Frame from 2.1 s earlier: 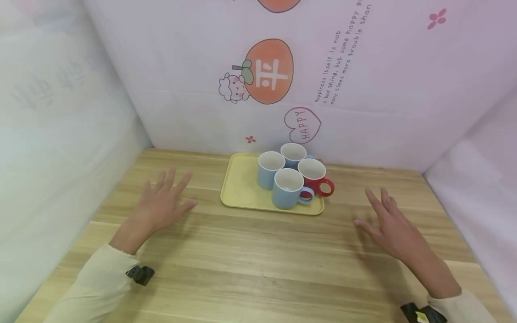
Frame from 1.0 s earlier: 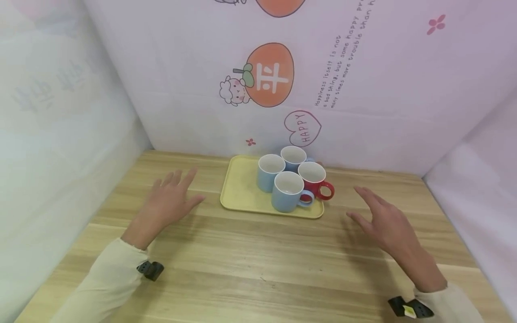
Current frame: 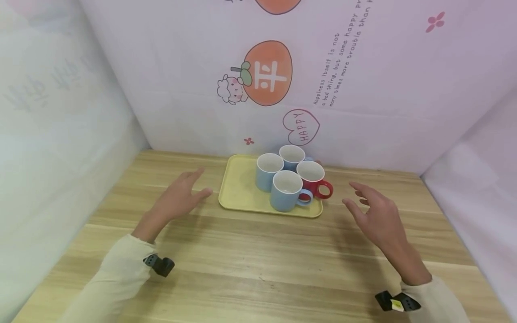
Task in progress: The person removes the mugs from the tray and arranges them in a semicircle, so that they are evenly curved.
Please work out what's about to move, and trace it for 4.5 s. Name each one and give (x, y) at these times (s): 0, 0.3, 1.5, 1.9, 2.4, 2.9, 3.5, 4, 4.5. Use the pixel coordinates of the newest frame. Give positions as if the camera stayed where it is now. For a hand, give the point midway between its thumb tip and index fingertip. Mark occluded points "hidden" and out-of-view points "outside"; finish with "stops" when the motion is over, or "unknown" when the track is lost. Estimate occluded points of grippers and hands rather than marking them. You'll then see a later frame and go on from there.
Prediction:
left hand: (211, 178) (214, 181) (225, 184) (227, 183) (228, 183) (229, 185) (228, 190) stops
right hand: (352, 193) (348, 192) (345, 183) (341, 180) (336, 180) (333, 181) (331, 182) stops

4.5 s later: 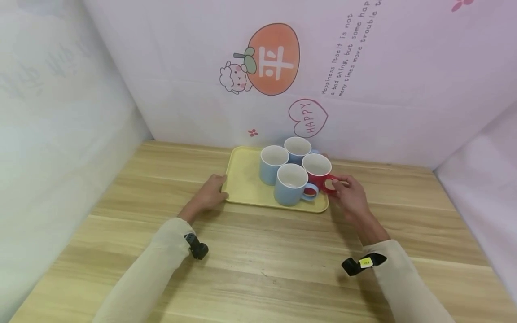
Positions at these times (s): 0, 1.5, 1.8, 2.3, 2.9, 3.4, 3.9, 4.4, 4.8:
red mug: (317, 170) (321, 170) (326, 168) (330, 166) (332, 164) (321, 172) (313, 182) (299, 198) (289, 214)
right hand: (338, 179) (344, 180) (349, 178) (355, 175) (361, 174) (354, 179) (347, 188) (333, 201) (322, 215)

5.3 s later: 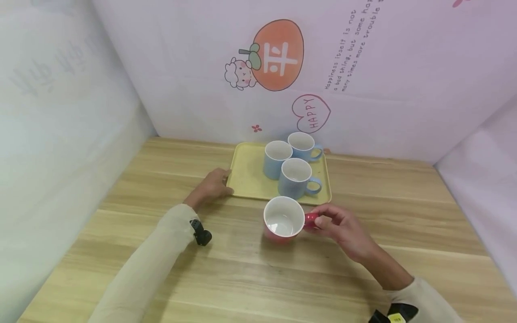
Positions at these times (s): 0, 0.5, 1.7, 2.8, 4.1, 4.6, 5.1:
red mug: (284, 220) (274, 230) (255, 246) (243, 261) (238, 260) stops
right hand: (316, 219) (305, 224) (280, 229) (264, 235) (252, 230) (255, 223) (275, 210)

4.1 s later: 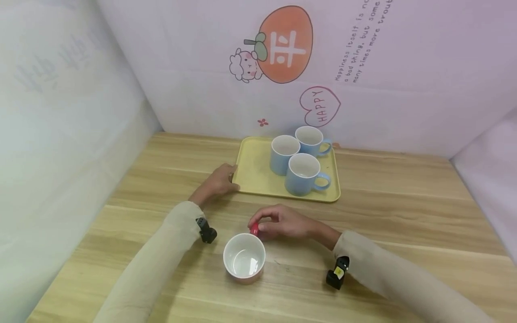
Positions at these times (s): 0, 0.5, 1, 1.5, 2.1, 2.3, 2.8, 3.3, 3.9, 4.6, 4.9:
right hand: (258, 229) (262, 221) (282, 208) (302, 196) (321, 192) (327, 193) (339, 188) (353, 184) (347, 178) (338, 174) (334, 173)

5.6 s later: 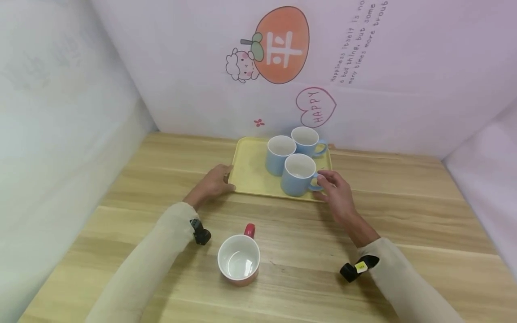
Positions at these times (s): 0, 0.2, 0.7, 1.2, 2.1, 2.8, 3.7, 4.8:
light blue mug: (299, 175) (299, 175) (299, 175) (299, 175) (299, 174) (298, 175) (302, 175) (299, 189)
right hand: (324, 174) (323, 175) (321, 176) (321, 175) (321, 176) (321, 175) (326, 175) (325, 184)

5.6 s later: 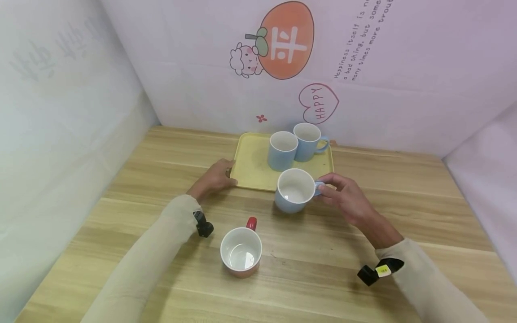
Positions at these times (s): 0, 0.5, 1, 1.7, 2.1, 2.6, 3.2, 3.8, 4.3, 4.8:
light blue mug: (295, 190) (292, 198) (289, 208) (283, 216) (279, 219) (279, 224) (275, 225) stops
right hand: (321, 186) (318, 192) (315, 199) (305, 204) (301, 206) (297, 207) (290, 207) (288, 204) (285, 204) (285, 201)

